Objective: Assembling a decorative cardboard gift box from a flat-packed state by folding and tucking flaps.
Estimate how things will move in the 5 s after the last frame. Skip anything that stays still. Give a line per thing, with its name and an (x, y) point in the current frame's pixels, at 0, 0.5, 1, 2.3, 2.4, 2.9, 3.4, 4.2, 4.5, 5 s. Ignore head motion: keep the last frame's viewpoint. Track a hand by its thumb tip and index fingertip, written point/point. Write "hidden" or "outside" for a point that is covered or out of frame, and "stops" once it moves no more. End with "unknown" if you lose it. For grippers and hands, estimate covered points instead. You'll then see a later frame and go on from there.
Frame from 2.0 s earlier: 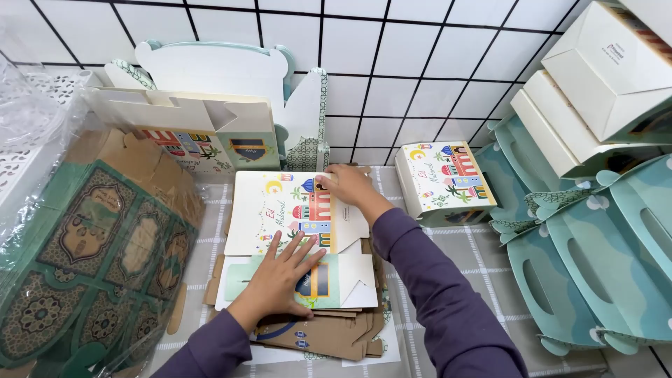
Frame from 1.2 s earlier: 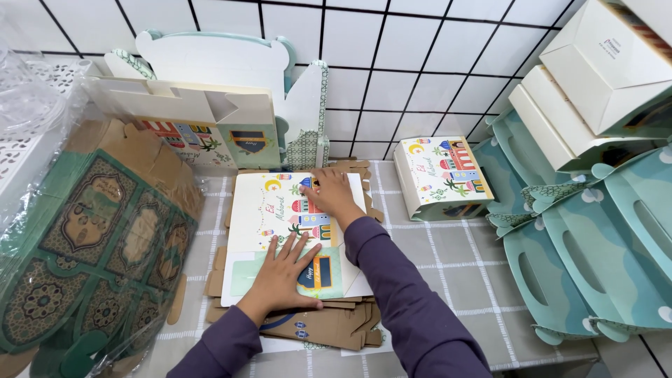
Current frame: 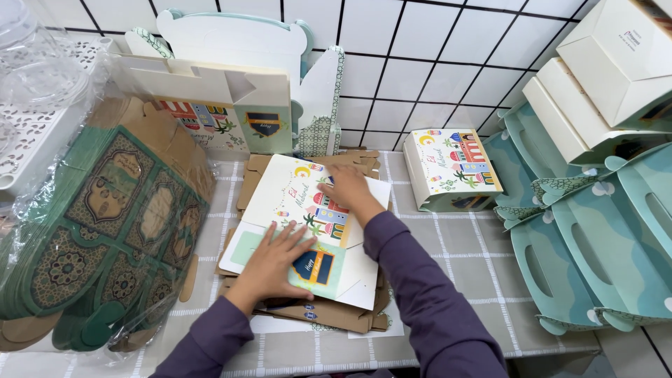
white and mint Eid Mubarak gift box: (306, 230) (304, 233) (298, 217) (301, 235) (295, 229) (332, 217) (323, 208) (352, 215) (326, 215) (311, 229)
left hand: (315, 301)/(317, 239) (311, 309)/(316, 251) (268, 251)/(260, 217) (260, 264)/(259, 240) (255, 254)/(244, 227) (280, 225)/(257, 239) (265, 206)/(280, 199) (295, 240)/(285, 213) (281, 229)/(261, 201) (260, 242)/(263, 210)
right hand: (319, 185)/(325, 166) (338, 183)/(345, 170) (372, 193)/(366, 186) (396, 226)/(366, 210) (402, 223)/(363, 210) (406, 205)/(396, 171) (377, 217)/(392, 187) (404, 215)/(401, 180) (364, 211)/(388, 176) (343, 230)/(339, 205)

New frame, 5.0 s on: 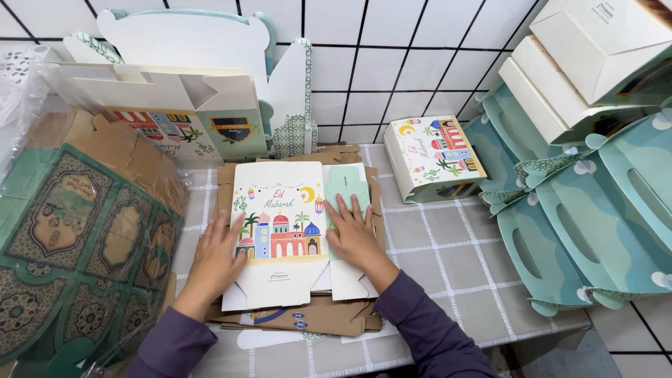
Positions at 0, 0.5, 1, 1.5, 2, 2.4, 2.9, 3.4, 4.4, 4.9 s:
white and mint Eid Mubarak gift box: (296, 233) (297, 234) (303, 221) (315, 205) (323, 207) (299, 212) (286, 224) (284, 224) (316, 208) (323, 208)
left hand: (243, 251)/(243, 217) (256, 251)/(248, 221) (260, 221)/(262, 208) (270, 195)/(263, 172) (252, 198)/(239, 183) (250, 218)/(246, 196) (229, 239)/(211, 201) (231, 224)/(215, 196) (271, 208)/(261, 177) (272, 204)/(260, 172)
right hand: (329, 231)/(324, 205) (330, 231)/(324, 203) (354, 204)/(356, 184) (359, 192)/(363, 168) (377, 187)/(380, 163) (336, 209)/(349, 171) (304, 228)/(312, 201) (315, 216)/(322, 189) (407, 197)/(385, 185) (424, 197)/(400, 185)

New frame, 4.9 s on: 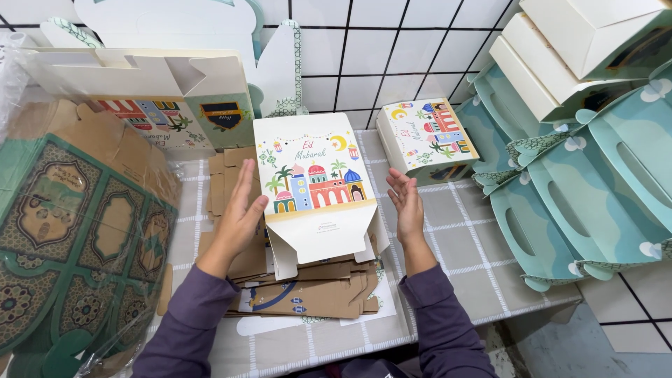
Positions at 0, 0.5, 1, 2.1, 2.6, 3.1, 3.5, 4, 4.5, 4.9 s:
white and mint Eid Mubarak gift box: (316, 193) (317, 193) (312, 193) (310, 196) (295, 194) (294, 194) (296, 195) (294, 193) (304, 179) (306, 164)
left hand: (264, 190)/(250, 159) (255, 189)/(253, 170) (269, 195)/(247, 165) (265, 206)/(248, 173) (247, 204)/(233, 174) (243, 199)/(231, 173) (262, 263)/(233, 192) (274, 258)/(238, 190) (272, 255)/(245, 189) (299, 248)/(272, 184)
right hand: (418, 180)/(393, 169) (389, 186)/(368, 176) (368, 194)/(369, 172) (362, 205)/(363, 176) (346, 197)/(347, 168) (346, 193)/(347, 167) (361, 231)/(354, 182) (347, 226)/(355, 179) (391, 227)/(365, 176) (382, 239)/(358, 173)

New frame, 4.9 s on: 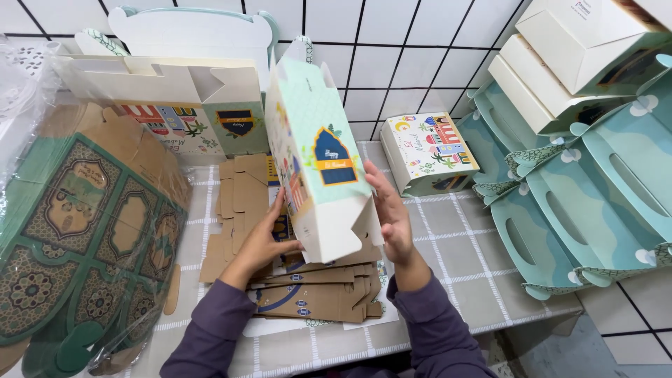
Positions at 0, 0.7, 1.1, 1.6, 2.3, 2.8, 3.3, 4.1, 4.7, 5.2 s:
white and mint Eid Mubarak gift box: (317, 166) (304, 178) (300, 179) (294, 180) (313, 181) (325, 169) (337, 143) (350, 156) (343, 171) (345, 171)
left hand: (306, 250)/(281, 188) (295, 255)/(255, 168) (299, 252)/(275, 179) (266, 225)/(286, 192) (285, 225)/(277, 179) (298, 248)/(249, 184) (311, 232)/(263, 152) (313, 215)/(303, 174) (310, 207)/(297, 168) (313, 210)/(306, 160)
right hand: (389, 236)/(365, 175) (372, 246)/(355, 179) (347, 251)/(338, 194) (307, 257)/(326, 193) (324, 242)/(343, 186) (355, 188)/(390, 155) (377, 177)/(405, 153) (385, 175)/(407, 155) (395, 208)/(397, 162) (387, 205)/(410, 153)

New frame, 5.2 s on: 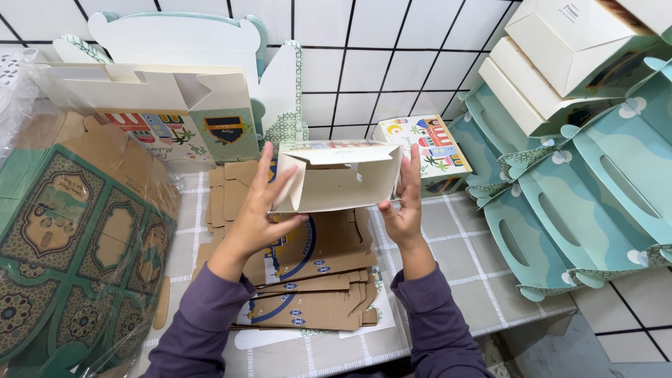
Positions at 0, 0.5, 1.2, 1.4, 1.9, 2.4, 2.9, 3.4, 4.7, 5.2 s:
white and mint Eid Mubarak gift box: (338, 176) (342, 176) (334, 152) (334, 130) (337, 118) (338, 108) (338, 111) (341, 119) (337, 118) (335, 117)
left hand: (307, 217)/(298, 166) (306, 209)/(286, 177) (303, 170)/(261, 124) (297, 133)/(258, 86) (294, 114)/(264, 77) (302, 109)/(272, 57) (298, 114)/(301, 80) (317, 121)/(301, 77) (307, 100)/(275, 61) (288, 104)/(296, 99)
right hand: (382, 211)/(405, 157) (375, 208)/(411, 181) (380, 160)/(434, 129) (379, 129)/(398, 108) (392, 122)/(406, 96) (389, 114)/(381, 98) (373, 119)/(371, 110) (370, 116)/(392, 88) (368, 116)/(393, 83) (362, 113)/(404, 88)

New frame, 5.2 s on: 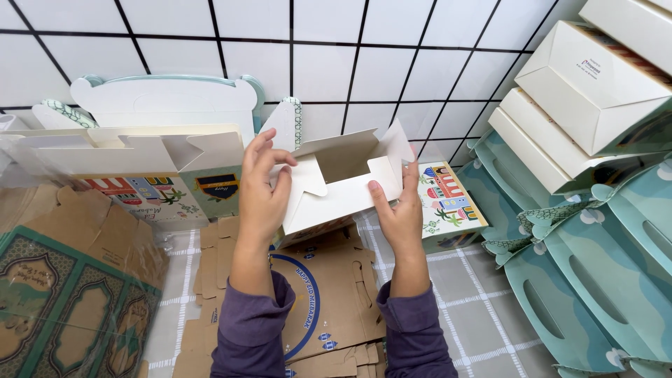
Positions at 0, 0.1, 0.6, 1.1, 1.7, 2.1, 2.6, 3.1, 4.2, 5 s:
white and mint Eid Mubarak gift box: (338, 186) (336, 185) (337, 194) (328, 200) (316, 201) (319, 202) (321, 201) (332, 205) (338, 212) (349, 223)
left hand: (285, 173)/(293, 169) (283, 172)/(300, 147) (301, 192)/(316, 151) (304, 207)/(299, 144) (300, 195)/(286, 139) (295, 195)/(298, 144) (296, 191)/(299, 145) (320, 219)/(316, 146) (325, 229)/(315, 151) (334, 248)/(340, 165)
right hand: (368, 180)/(414, 151) (374, 183)/(405, 156) (369, 189)/(396, 161) (357, 200)/(381, 158) (352, 193)/(346, 177) (354, 192)/(351, 177) (355, 191)/(353, 176) (359, 199)/(400, 157) (363, 202)/(390, 155) (380, 222)/(392, 186)

